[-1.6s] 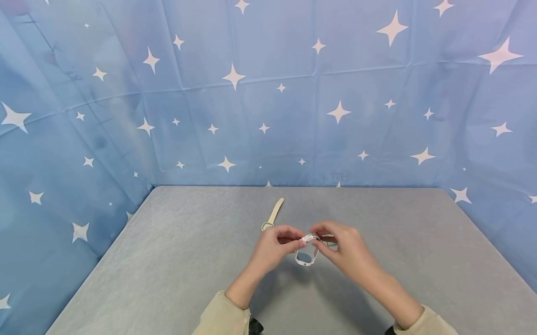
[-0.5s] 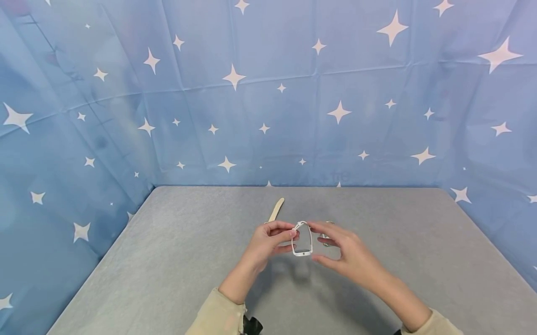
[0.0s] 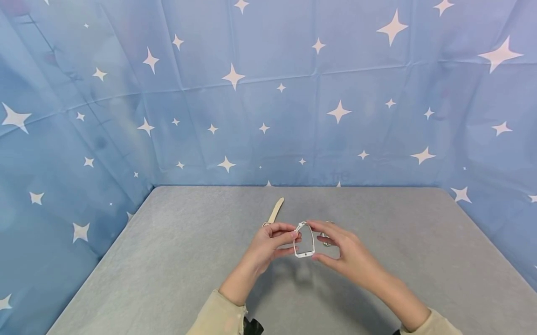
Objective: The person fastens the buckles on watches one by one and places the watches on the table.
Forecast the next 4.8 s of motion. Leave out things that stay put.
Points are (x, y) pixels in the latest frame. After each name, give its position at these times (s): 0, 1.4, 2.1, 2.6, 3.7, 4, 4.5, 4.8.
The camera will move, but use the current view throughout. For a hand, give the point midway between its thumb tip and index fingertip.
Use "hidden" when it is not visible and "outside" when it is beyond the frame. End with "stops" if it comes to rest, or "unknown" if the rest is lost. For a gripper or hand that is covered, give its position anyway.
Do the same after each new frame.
white wristwatch: (304, 241) (304, 230) (298, 220) (296, 221) (296, 240) stops
left hand: (304, 233) (306, 230) (299, 219) (298, 221) (294, 239) (289, 236) (281, 233) (276, 233)
right hand: (317, 241) (317, 228) (311, 218) (313, 219) (312, 229) stops

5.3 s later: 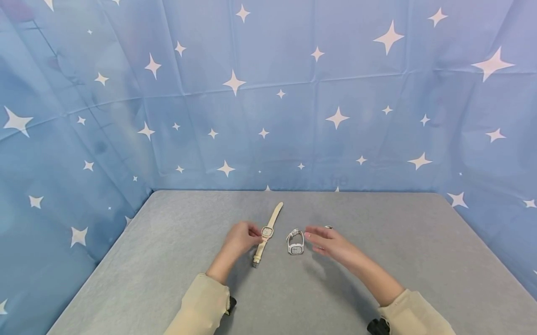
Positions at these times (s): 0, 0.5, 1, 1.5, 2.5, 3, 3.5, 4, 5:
cream wristwatch: (267, 233) (267, 233) (267, 233) (268, 229) (279, 221) (286, 215) (293, 216) (301, 220) (304, 242)
left hand: (268, 241) (268, 248) (268, 247) (270, 236) (281, 221) (288, 216) (296, 215) (303, 219) (304, 236)
right hand: (311, 232) (311, 233) (311, 233) (312, 234) (311, 234) (311, 226) (308, 225) (307, 228) (312, 245)

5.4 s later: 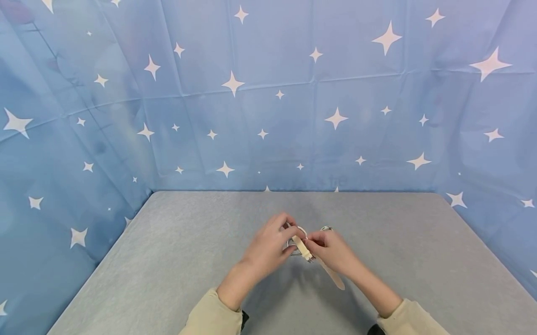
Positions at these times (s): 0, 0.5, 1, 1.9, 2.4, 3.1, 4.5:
cream wristwatch: (304, 245) (304, 247) (295, 250) (297, 259) (305, 256) (308, 253) (297, 256)
left hand: (307, 243) (311, 248) (301, 239) (300, 234) (299, 230) (305, 232) (310, 245)
right hand: (312, 249) (310, 249) (323, 252) (323, 240) (317, 236) (315, 242) (311, 248)

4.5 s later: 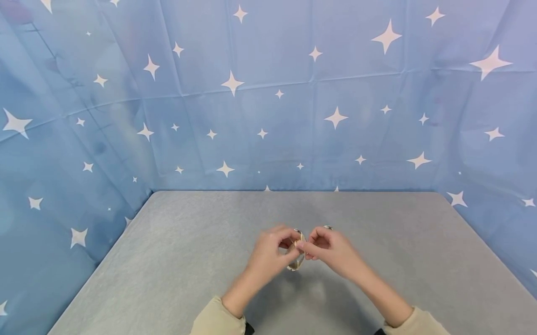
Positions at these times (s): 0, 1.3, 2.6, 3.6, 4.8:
left hand: (310, 245) (309, 248) (301, 252) (307, 250) (309, 249)

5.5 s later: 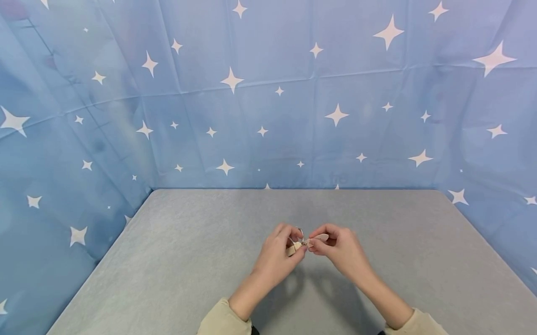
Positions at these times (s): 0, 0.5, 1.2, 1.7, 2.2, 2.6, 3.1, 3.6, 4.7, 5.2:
right hand: (317, 241) (317, 241) (310, 243) (309, 247) (309, 243) (312, 246) (315, 245) (312, 239) (307, 235) (308, 237)

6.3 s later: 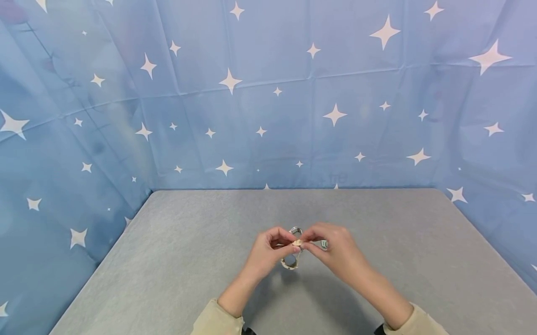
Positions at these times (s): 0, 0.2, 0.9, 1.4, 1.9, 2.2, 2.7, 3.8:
cream wristwatch: (291, 255) (291, 254) (293, 252) (299, 244) (301, 244) (299, 247) stops

